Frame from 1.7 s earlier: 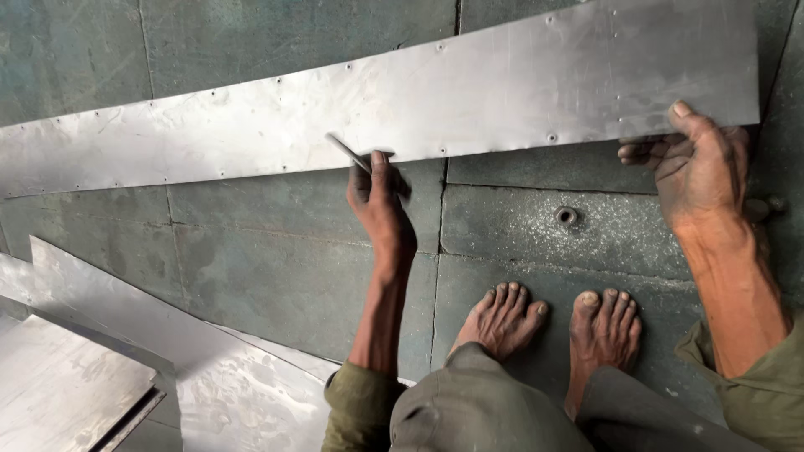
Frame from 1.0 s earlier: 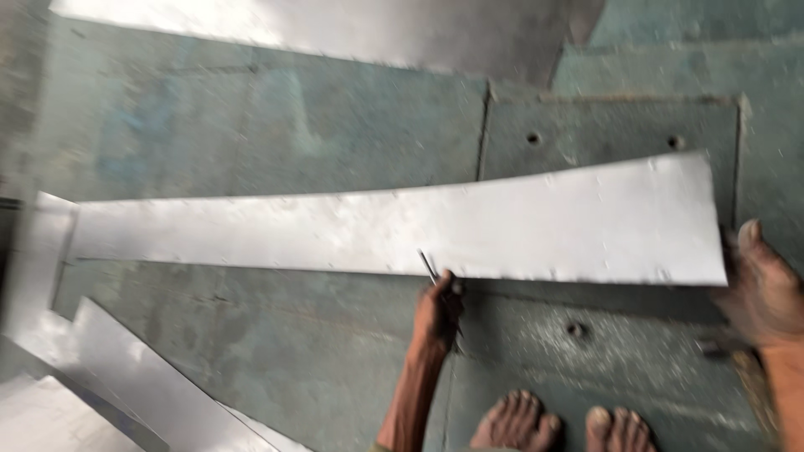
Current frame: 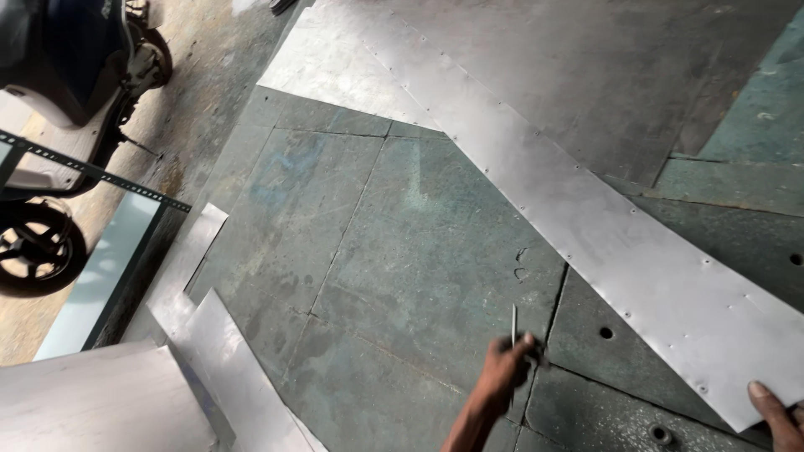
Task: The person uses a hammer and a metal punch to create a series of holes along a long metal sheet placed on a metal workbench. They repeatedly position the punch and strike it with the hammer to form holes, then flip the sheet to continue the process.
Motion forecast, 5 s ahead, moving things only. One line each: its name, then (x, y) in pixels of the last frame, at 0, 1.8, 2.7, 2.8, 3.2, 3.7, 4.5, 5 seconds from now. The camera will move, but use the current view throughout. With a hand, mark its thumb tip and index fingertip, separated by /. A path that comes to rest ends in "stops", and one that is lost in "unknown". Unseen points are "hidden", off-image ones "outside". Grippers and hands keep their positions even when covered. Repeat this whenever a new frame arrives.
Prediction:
metal strip with holes along both edges: (553, 201) (532, 109) stops
long metal strip with scribed end: (88, 402) (271, 311) (499, 251) (518, 254) (518, 254) (514, 224) (517, 241) (547, 205)
thin metal punch: (514, 339) hidden outside outside outside outside outside outside
left hand: (530, 336)/(540, 349) (137, 263)/(156, 283) (441, 239)/(441, 238) (479, 271)/(472, 265) (660, 432)/(679, 424) (643, 325)/(674, 303) (630, 315)/(679, 327) (669, 431)/(690, 410)

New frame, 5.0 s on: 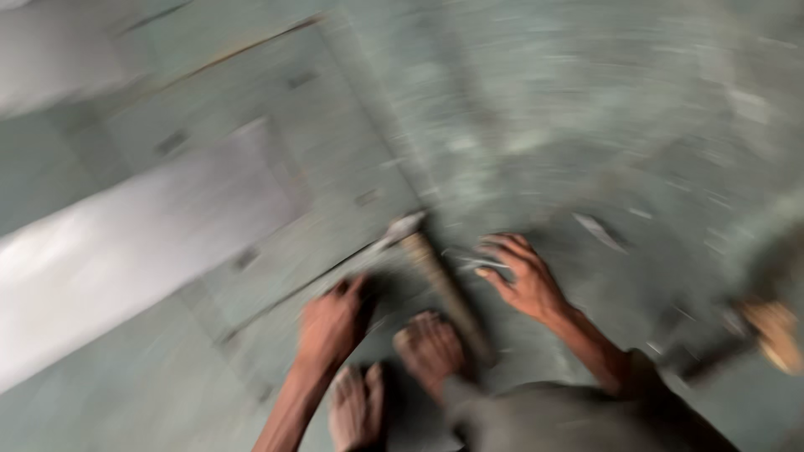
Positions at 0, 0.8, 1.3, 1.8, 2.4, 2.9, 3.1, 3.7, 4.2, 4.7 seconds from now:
ball-peen hammer: (440, 282) (440, 282) (307, 134) (248, 123) (257, 132) (221, 145) (193, 162) (298, 170) (278, 191) (299, 197)
thin metal punch: (480, 262) (541, 263) stops
short thick metal chisel: (601, 231) (203, 199) (165, 185) (181, 176) (196, 189) (204, 191) (205, 204) (226, 214) (234, 235) (246, 233)
left hand: (367, 304)/(363, 275) (230, 203)/(233, 194) (167, 180)/(185, 179) (190, 173)/(199, 175) (193, 186)/(203, 187) (218, 189)/(220, 186) (218, 197)/(220, 190) (222, 213)/(238, 213) (234, 225)/(243, 220) (247, 229)/(254, 223)
right hand: (493, 267)/(496, 247) (483, 297)/(486, 256) (374, 157)/(351, 134) (342, 156)/(312, 127) (339, 156)/(313, 131) (307, 179)/(270, 158) (294, 176)/(255, 159) (363, 187)/(335, 163) (348, 203)/(311, 186) (357, 221)/(319, 200)

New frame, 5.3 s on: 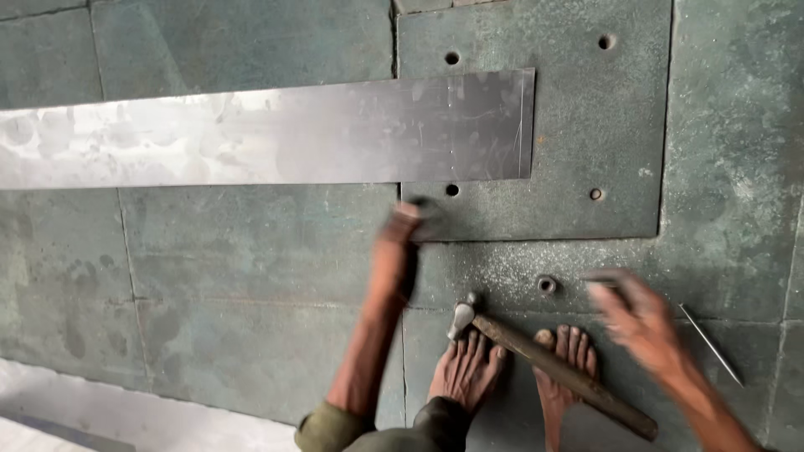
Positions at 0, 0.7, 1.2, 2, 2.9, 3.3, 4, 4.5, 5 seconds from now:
long metal strip with scribed end: (245, 138) (290, 115) (301, 98) (312, 111) (312, 111) (312, 111) (312, 111) (312, 111) (292, 107)
ball-peen hammer: (546, 364) (546, 364) (546, 364) (546, 364) (546, 364) (530, 336) (653, 207) (584, 314) (584, 314)
thin metal punch: (711, 343) (711, 343) (711, 343) (711, 343) (483, 184) (478, 114) (535, 163) (565, 152) (549, 153)
short thick metal chisel: (408, 216) hidden hidden (455, 199) outside stops
small steel nut: (546, 285) (508, 177) (521, 160) hidden hidden hidden hidden hidden hidden
left hand: (412, 198)/(431, 191) (379, 142)/(388, 154) (487, 196)/(477, 171) (468, 202)/(462, 214) (489, 154)/(507, 152) (455, 91)/(485, 86) (534, 170)/(533, 157) (524, 172)/(546, 152) (530, 154)/(542, 137)
right hand: (597, 286)/(598, 287) (533, 175)/(517, 161) (567, 124)/(560, 142) (689, 281)/(712, 283) (753, 336)/(773, 330) (538, 355)/(535, 315) (679, 260)/(704, 231) (570, 233)/(574, 229) (551, 147)/(542, 156)

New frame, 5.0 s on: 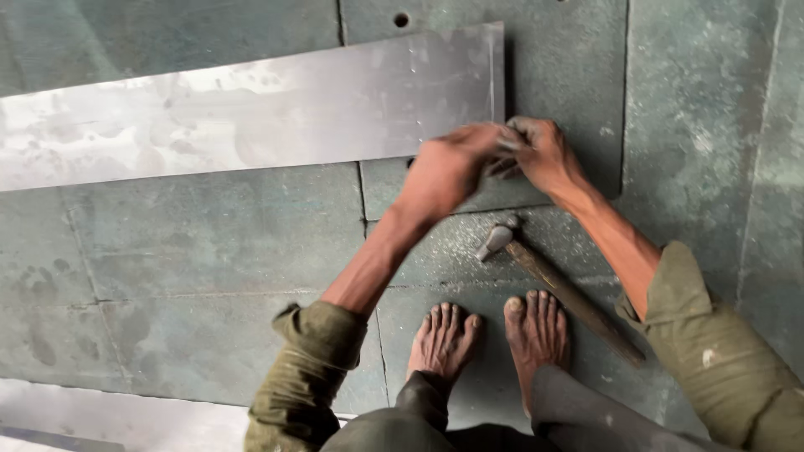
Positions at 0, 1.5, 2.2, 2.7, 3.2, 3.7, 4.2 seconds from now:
long metal strip with scribed end: (239, 116) (271, 130) (285, 136) (355, 105) (372, 110) stops
ball-peen hammer: (559, 289) (753, 291) (549, 292) (549, 292) (541, 267) (614, 195) (533, 312)
thin metal punch: (505, 143) (476, 182) (423, 143) (372, 77) (407, 89) (484, 185) (491, 189)
left hand: (484, 145)/(494, 127) (482, 164)/(484, 153) (432, 144)/(445, 135) (373, 92)/(395, 101) (428, 90)/(443, 90) (482, 161)/(494, 149) (457, 157)/(474, 149)
right hand: (506, 136)/(500, 146) (626, 281)/(648, 235) (528, 181)/(518, 194) (657, 117)/(625, 130) (552, 293)/(571, 257) (651, 260)/(680, 231) (529, 239)/(526, 225)

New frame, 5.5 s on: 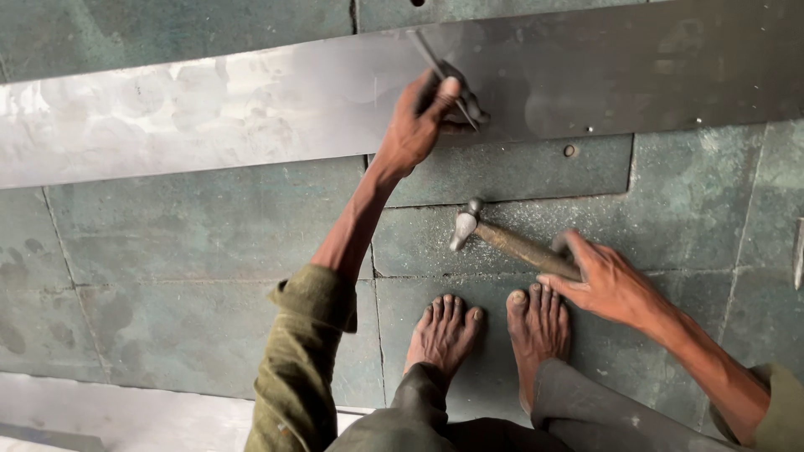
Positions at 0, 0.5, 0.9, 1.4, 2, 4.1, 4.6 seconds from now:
long metal strip with scribed end: (377, 94) (377, 94) (377, 94) (377, 94) (383, 108) (475, 91) (478, 75)
ball-peen hammer: (534, 255) (565, 203) (537, 277) (627, 181) (562, 292) stops
thin metal punch: (446, 82) (442, 82) (441, 82) (509, 125) (417, 102) (434, 78) (375, 81)
left hand: (453, 85)/(462, 100) (456, 84)/(464, 95) (464, 86)/(462, 89) (494, 139)/(491, 127) (423, 117)/(432, 111) (448, 97)/(452, 93) (373, 72)/(394, 75)
right hand: (547, 288)/(560, 267) (579, 244)/(588, 198) (542, 287)/(550, 270) (632, 240)/(653, 203) (533, 153)/(508, 161) (550, 156)/(536, 170) (668, 100)/(635, 104)

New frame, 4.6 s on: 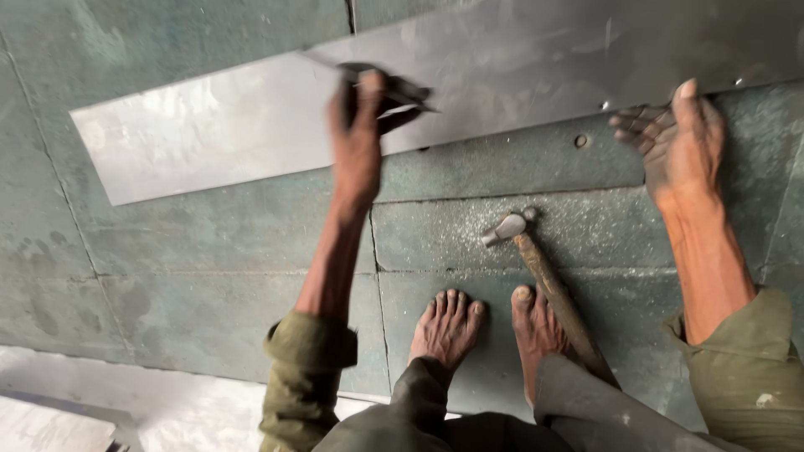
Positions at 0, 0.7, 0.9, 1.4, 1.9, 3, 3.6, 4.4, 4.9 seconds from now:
long metal strip with scribed end: (484, 69) (505, 68) (505, 68) (505, 68) (531, 52) (558, 77) (558, 77) (591, 36) (588, 42)
ball-peen hammer: (553, 291) (599, 273) (791, 287) (572, 259) (576, 254) (746, 224) (567, 262) (560, 304) (568, 313)
thin metal punch: (371, 80) (469, 75) (519, 113) (448, 132) (284, 87) (498, 100) (460, 145) (411, 88) (458, 82)
left hand: (368, 72)/(391, 74) (474, 89)/(478, 84) (500, 118)/(503, 112) (470, 135)/(477, 130) (296, 89)/(320, 91) (481, 129)/(507, 97) (479, 145)/(489, 132) (414, 83)/(430, 88) (474, 103)/(483, 95)
right hand: (690, 93)/(653, 98) (592, 296)/(608, 282) (635, 248)/(662, 212) (567, 268)/(589, 253) (655, 87)/(639, 102) (633, 307)/(656, 261) (551, 277)/(595, 226) (669, 72)/(650, 84) (555, 324)/(571, 287)

